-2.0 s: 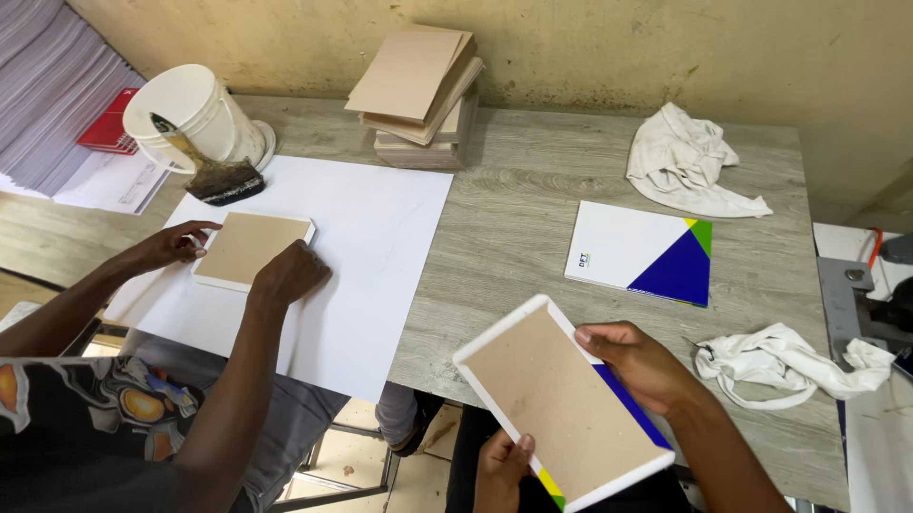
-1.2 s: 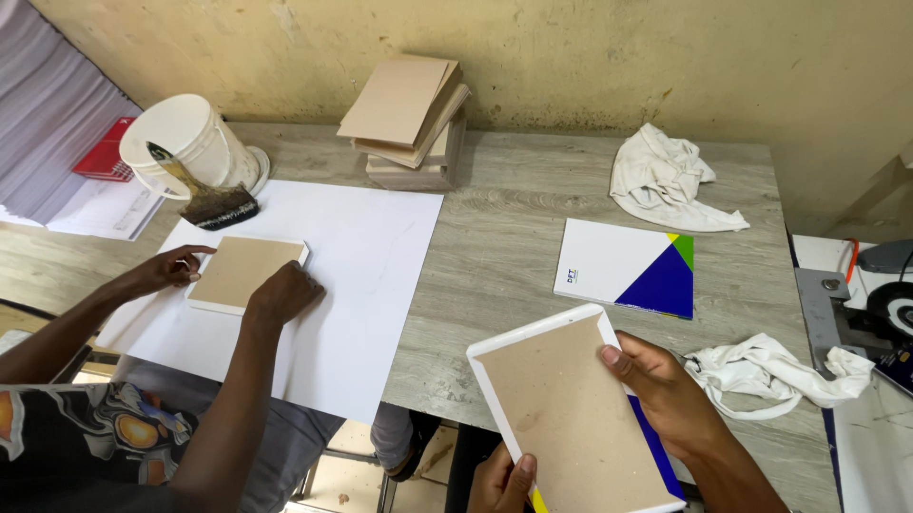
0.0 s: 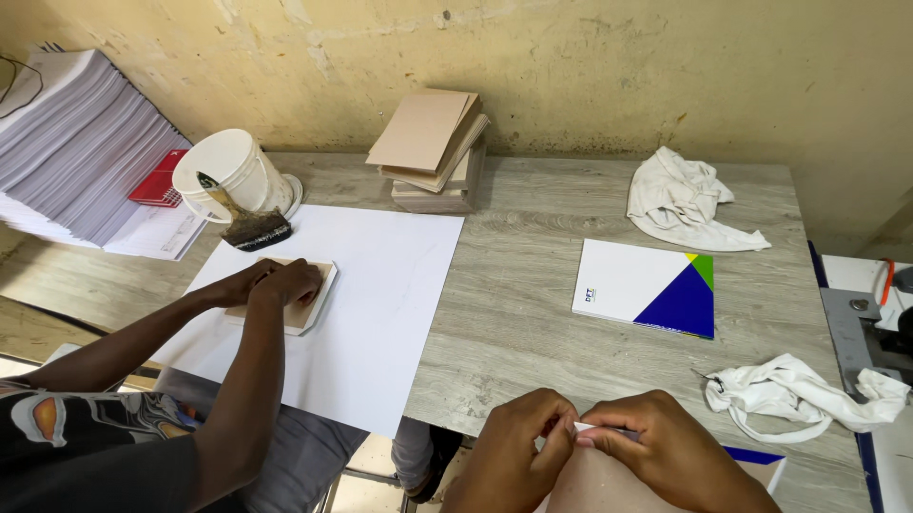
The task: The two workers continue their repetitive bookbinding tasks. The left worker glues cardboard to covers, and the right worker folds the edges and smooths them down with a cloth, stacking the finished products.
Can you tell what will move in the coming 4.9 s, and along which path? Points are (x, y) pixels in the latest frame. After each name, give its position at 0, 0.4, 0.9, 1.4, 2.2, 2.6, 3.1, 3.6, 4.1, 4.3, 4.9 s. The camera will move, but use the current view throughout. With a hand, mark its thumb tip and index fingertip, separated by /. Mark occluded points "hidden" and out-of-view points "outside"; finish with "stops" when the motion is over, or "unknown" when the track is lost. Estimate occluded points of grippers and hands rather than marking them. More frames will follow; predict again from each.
cardboard book cover with printed wrap: (621, 484) (631, 507) (632, 511) (638, 503) (613, 445) (582, 451) (580, 500) (550, 495) (543, 449) (556, 436) (599, 422)
left hand: (571, 432)/(574, 443) (577, 437)/(576, 444) (578, 429)/(572, 456) (584, 449)/(590, 452) (543, 453)/(570, 447) (567, 435)/(588, 428) (577, 464)/(590, 454) (560, 423)/(567, 440) (506, 372)/(505, 403) (503, 364)/(506, 394) (581, 383)/(565, 340)
right hand: (578, 442)/(593, 464) (584, 449)/(585, 461) (580, 455)/(588, 467) (587, 453)/(605, 477) (682, 382)/(679, 395) (586, 446)/(566, 396) (613, 454)/(611, 456) (580, 438)/(565, 424) (640, 404)/(602, 420) (641, 407)/(615, 405) (640, 354)/(632, 348)

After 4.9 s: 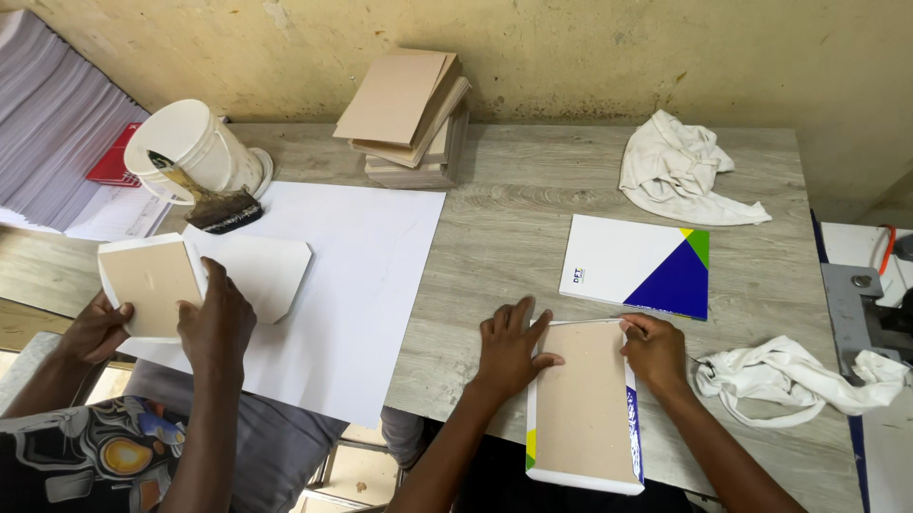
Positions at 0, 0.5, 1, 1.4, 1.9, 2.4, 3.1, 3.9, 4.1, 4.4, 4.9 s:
cardboard book cover with printed wrap: (585, 403) (583, 411) (554, 427) (546, 432) (549, 430) (552, 426) (557, 432) (643, 509) (644, 508) outside (637, 510)
twisted white rag with a loop: (792, 379) (792, 379) (792, 379) (624, 317) (643, 340) (755, 386) (766, 377) stops
left hand: (566, 368)/(550, 321) (599, 369)/(586, 327) (586, 405)/(602, 369) (581, 412)/(583, 387) (554, 404)/(567, 394) (549, 401)/(569, 380) (492, 453)/(491, 466) (577, 469)/(586, 453) (571, 445)/(576, 467) (585, 472)/(592, 481) (536, 476)/(572, 446)
right hand: (629, 332)/(621, 325) (608, 371)/(611, 330) (658, 405)/(657, 377) (550, 353)/(546, 355) (550, 351)/(560, 355) (661, 423)/(674, 429) (585, 429)/(578, 397) (581, 464)/(579, 466) (578, 462)/(583, 462) (591, 482)/(599, 493) (646, 461)/(638, 476)

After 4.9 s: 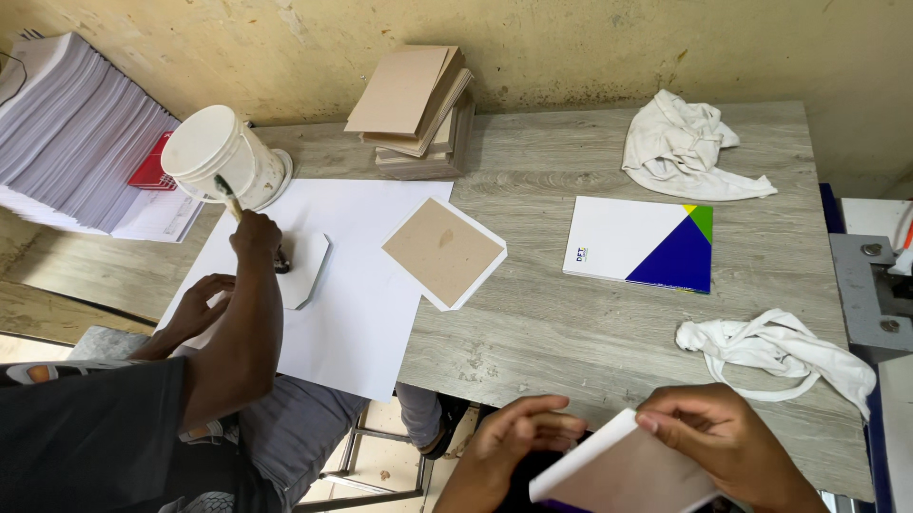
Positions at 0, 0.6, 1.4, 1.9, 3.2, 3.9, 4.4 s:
cardboard book cover with printed wrap: (635, 473) (596, 456) (592, 499) (574, 505) (590, 482) (586, 457) (589, 408)
left hand: (530, 433)/(569, 412) (565, 431)/(577, 418) (600, 455)/(607, 467) (576, 447)/(561, 473) (524, 429)/(531, 443) (546, 412)/(549, 390) (567, 364)/(574, 330)
right hand: (643, 426)/(636, 442) (613, 420)/(603, 382) (614, 450)/(616, 458) (581, 448)/(587, 449) (666, 433)/(649, 455) (644, 403)/(635, 401) (613, 375)/(623, 338)

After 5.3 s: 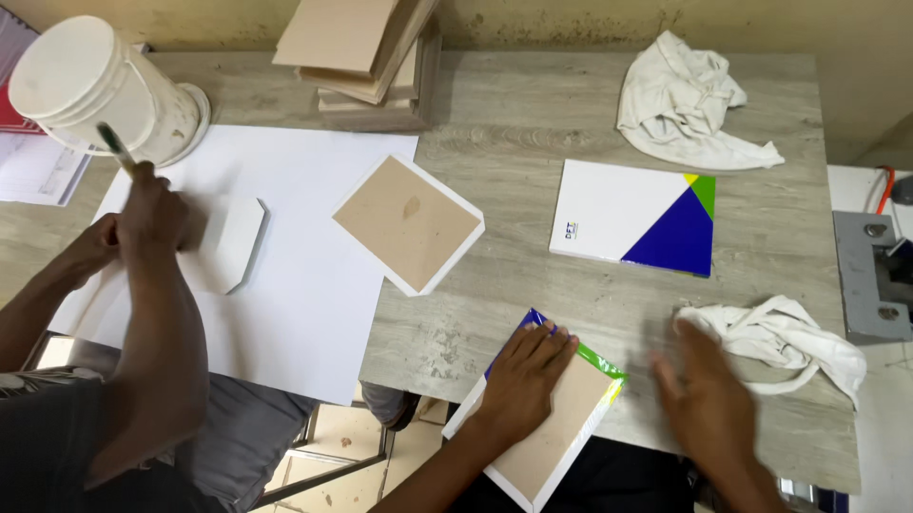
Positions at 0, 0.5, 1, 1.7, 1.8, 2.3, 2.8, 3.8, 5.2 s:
cardboard book cover with printed wrap: (535, 410) (535, 416) (537, 428) (536, 426) (535, 421) (541, 425) (566, 380) (660, 222) (660, 222)
cardboard book cover with printed wrap and a glue stain: (408, 224) (408, 224) (408, 224) (408, 224) (408, 224) (408, 224) (408, 224) (408, 224) (523, 377)
twisted white rag with a loop: (773, 339) (602, 282) (684, 358) (750, 400) (783, 386) stops
left hand: (544, 382)/(575, 346) (535, 383)/(556, 368) (540, 403)/(557, 390) (539, 391)/(557, 386) (544, 390)/(560, 379) (465, 439)/(485, 430) (506, 447)/(527, 437) (355, 311)/(374, 299) (472, 362)/(493, 339)
right hand: (658, 369)/(682, 330) (538, 323)/(536, 333) (609, 386)/(602, 391) (698, 457)/(688, 466) (693, 433)/(697, 409) (628, 428)/(641, 433) (665, 415)/(672, 462) (701, 313)/(684, 310) (630, 399)/(644, 356)

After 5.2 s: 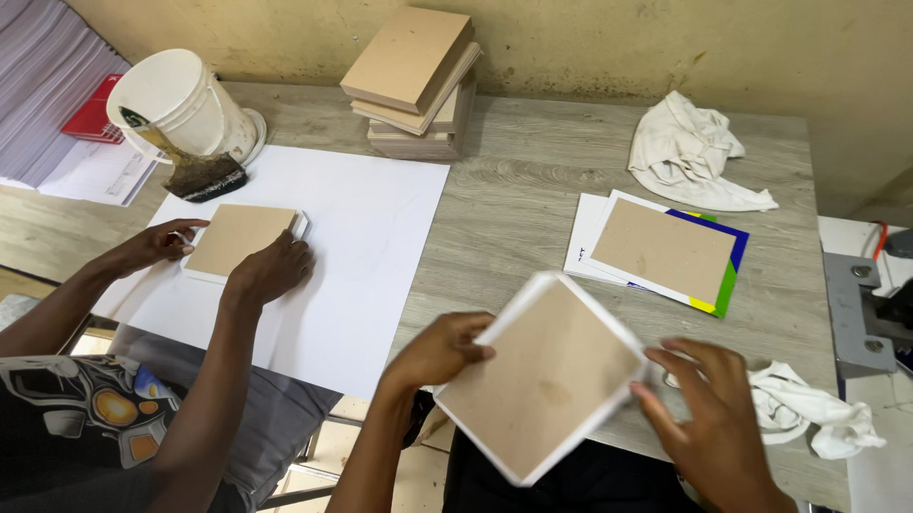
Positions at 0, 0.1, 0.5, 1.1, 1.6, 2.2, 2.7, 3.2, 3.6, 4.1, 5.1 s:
cardboard book cover with printed wrap and a glue stain: (539, 378) (552, 429) (574, 417) (570, 395) (577, 396) (575, 393) (573, 399) (575, 395) stops
twisted white rag with a loop: (787, 403) (787, 403) (787, 403) (787, 403) (790, 389) (700, 326) (714, 344) (694, 344) (725, 352) (622, 320) (678, 329)
left hand: (494, 360)/(514, 341) (526, 387)/(548, 380) (536, 376)/(551, 354) (600, 382)/(578, 332) (622, 400)/(629, 364) (617, 397)/(608, 376) (620, 397)/(592, 349) (623, 399)/(578, 352) (593, 384)/(548, 337) (588, 383)/(553, 359) (588, 375)/(547, 328)
right hand: (636, 400)/(649, 361) (574, 398)/(573, 344) (612, 415)/(607, 363) (630, 407)/(628, 366) (715, 386)/(703, 370) (618, 358)/(603, 364) (616, 359)/(609, 350) (610, 358)/(595, 359) (645, 371)/(627, 371) (532, 326)/(537, 325) (587, 347)/(579, 349)

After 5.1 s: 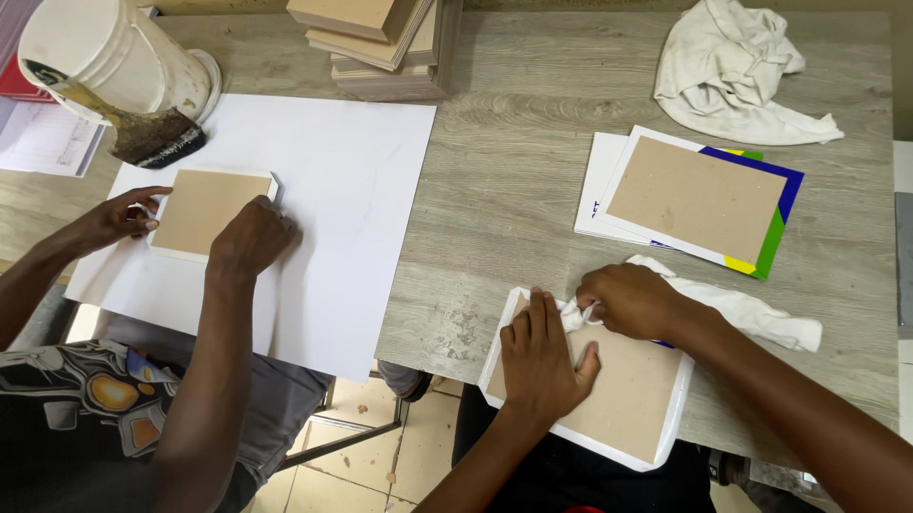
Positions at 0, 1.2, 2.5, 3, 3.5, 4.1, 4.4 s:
cardboard book cover with printed wrap and a glue stain: (586, 378) (594, 379) (617, 399) (594, 335) (581, 359) stops
twisted white rag with a loop: (706, 302) (814, 322) (813, 334) (813, 334) (813, 334) (771, 312) (752, 311)
left hand: (598, 355)/(551, 302) (567, 351)/(552, 332) (552, 376)/(553, 354) (544, 286)/(549, 272) (624, 358)/(650, 324) (612, 361)/(632, 348) (614, 359)/(634, 348)
right hand: (597, 319)/(588, 322) (709, 350)/(687, 345) (635, 373)/(637, 348) (639, 328)/(654, 292) (637, 376)/(659, 342) (659, 349)/(653, 353) (628, 329)/(620, 332)

